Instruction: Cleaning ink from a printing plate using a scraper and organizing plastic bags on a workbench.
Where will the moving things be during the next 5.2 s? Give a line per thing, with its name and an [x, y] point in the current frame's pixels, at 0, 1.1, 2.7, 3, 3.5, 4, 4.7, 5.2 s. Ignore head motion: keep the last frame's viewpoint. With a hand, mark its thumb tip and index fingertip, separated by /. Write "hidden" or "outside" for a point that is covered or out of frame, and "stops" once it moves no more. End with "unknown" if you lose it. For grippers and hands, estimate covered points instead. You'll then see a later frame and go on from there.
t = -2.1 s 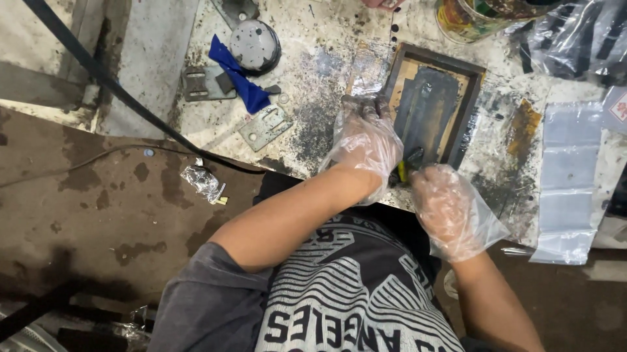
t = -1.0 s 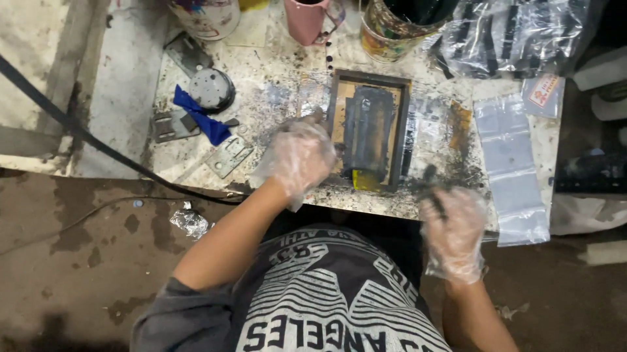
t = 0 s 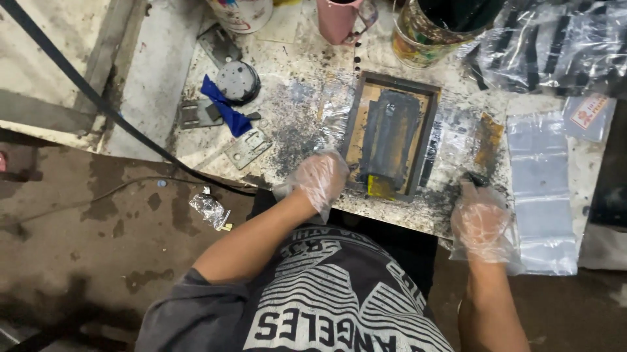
wooden screen-printing frame: [390, 136] [331, 115] [349, 126] [339, 128] [345, 129] [352, 129] [357, 125] [355, 121]
small yellow scraper: [380, 186] [380, 186] [380, 186] [380, 186] [363, 134] [370, 92] [366, 110] [350, 162]
left hand: [296, 185]/[339, 169] [261, 148]/[258, 139] [284, 150]/[287, 157] [305, 166]/[298, 130] [305, 168]/[309, 138] [308, 163]/[311, 148] [311, 167]/[311, 139] [306, 164]/[311, 143]
right hand: [491, 212]/[489, 202] [487, 208]/[485, 213] [510, 196]/[501, 195] [412, 178]/[414, 196] [369, 139]/[371, 130] [384, 101]/[385, 97] [381, 119]/[383, 119] [373, 165]/[376, 165]

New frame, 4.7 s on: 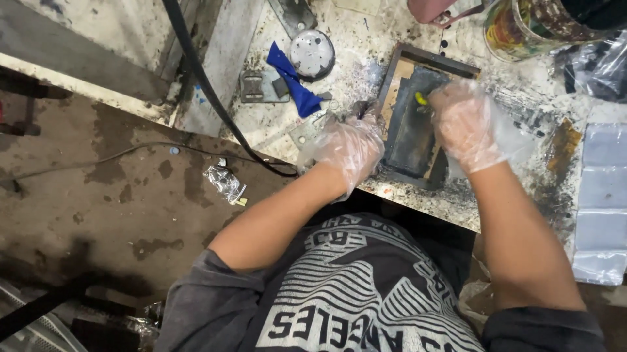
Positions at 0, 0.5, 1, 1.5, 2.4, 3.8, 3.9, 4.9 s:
small yellow scraper: [422, 100] [402, 155] [410, 113] [397, 164] [406, 131] [424, 84] [422, 85] [401, 152]
right hand: [437, 111]/[441, 112] [428, 161]/[433, 162] [451, 115]/[456, 129] [421, 183]/[424, 183] [429, 136]/[431, 139] [428, 106]/[425, 101] [426, 103]/[424, 98] [416, 164]/[416, 161]

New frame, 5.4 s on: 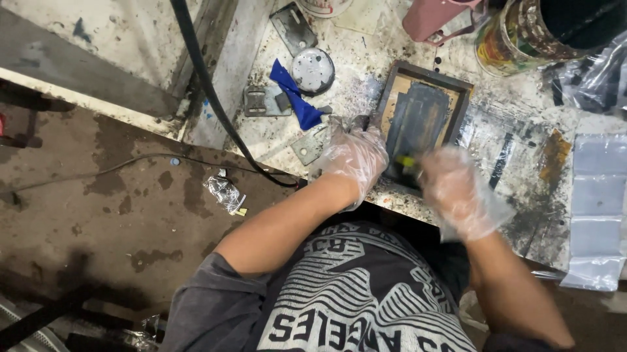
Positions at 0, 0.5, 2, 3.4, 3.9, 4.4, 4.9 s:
wooden screen-printing frame: [419, 127] [419, 128] [420, 127] [418, 131] [400, 130] [398, 129] [411, 130]
small yellow scraper: [406, 162] [409, 128] [390, 175] [382, 175] stops
left hand: [367, 165]/[370, 141] [368, 165]/[369, 143] [368, 174]/[366, 144] [369, 137]/[351, 129] [347, 151]/[336, 152] [335, 135]/[328, 137] [361, 146]/[358, 151]
right hand: [425, 173]/[420, 170] [440, 140]/[435, 146] [401, 199]/[405, 194] [578, 230]/[573, 227] [514, 217]/[515, 204] [522, 216]/[524, 208] [519, 214]/[519, 209]

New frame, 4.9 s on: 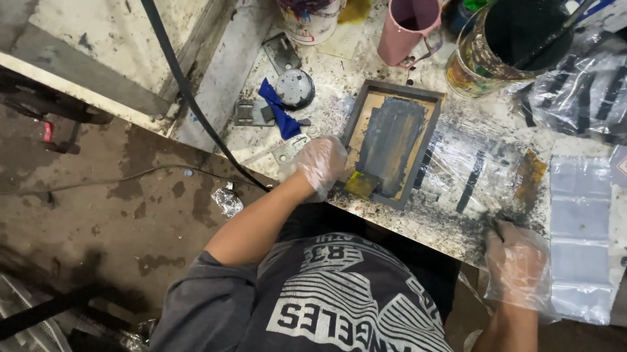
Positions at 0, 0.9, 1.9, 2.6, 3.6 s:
wooden screen-printing frame: [389, 145] [314, 97] [319, 95] stops
clear plastic bag with black stripes: [441, 168] [441, 168] [433, 161] [438, 160] [462, 159]
left hand: [344, 159]/[341, 163] [270, 113]/[259, 110] [277, 110]/[267, 114] [283, 113]/[251, 110] [365, 167]/[372, 156]
right hand: [493, 229]/[496, 226] [490, 232]/[498, 225] [511, 188]/[519, 184] [526, 181]/[532, 180] [573, 152]/[580, 148]

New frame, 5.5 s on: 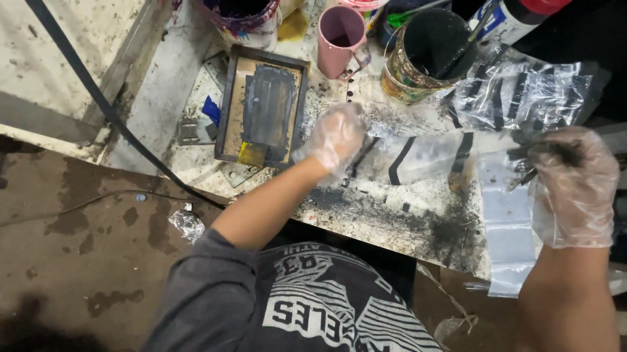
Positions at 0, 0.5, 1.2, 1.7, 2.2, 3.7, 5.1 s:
clear plastic bag with black stripes: [431, 156] [511, 132] [553, 110] [543, 91] [527, 94] stops
plain clear plastic bag: [507, 223] [507, 223] [507, 223] [507, 223] [507, 223] [507, 223] [496, 207]
left hand: [358, 124]/[363, 127] [370, 115]/[415, 150] [438, 98]/[457, 117] [444, 99]/[451, 92] [410, 158]/[436, 103] [307, 172]/[325, 145] [364, 193]/[359, 160]
right hand: [535, 155]/[548, 142] [617, 142]/[626, 141] [615, 129]/outside [613, 87]/[617, 86] outside [525, 250]/[527, 242] [491, 244]/[499, 241]

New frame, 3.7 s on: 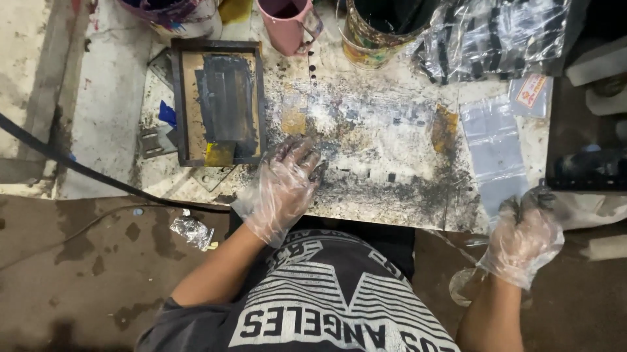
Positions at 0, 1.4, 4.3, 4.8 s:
plain clear plastic bag: [498, 161] [491, 159] [501, 158] [456, 106]
left hand: [278, 167]/[294, 134] [343, 176]/[332, 143] [503, 141]/[505, 112] [450, 106]/[469, 74]
right hand: [521, 202]/[521, 194] [490, 198]/[498, 193] [420, 203]/[438, 180] [452, 192]/[476, 179]

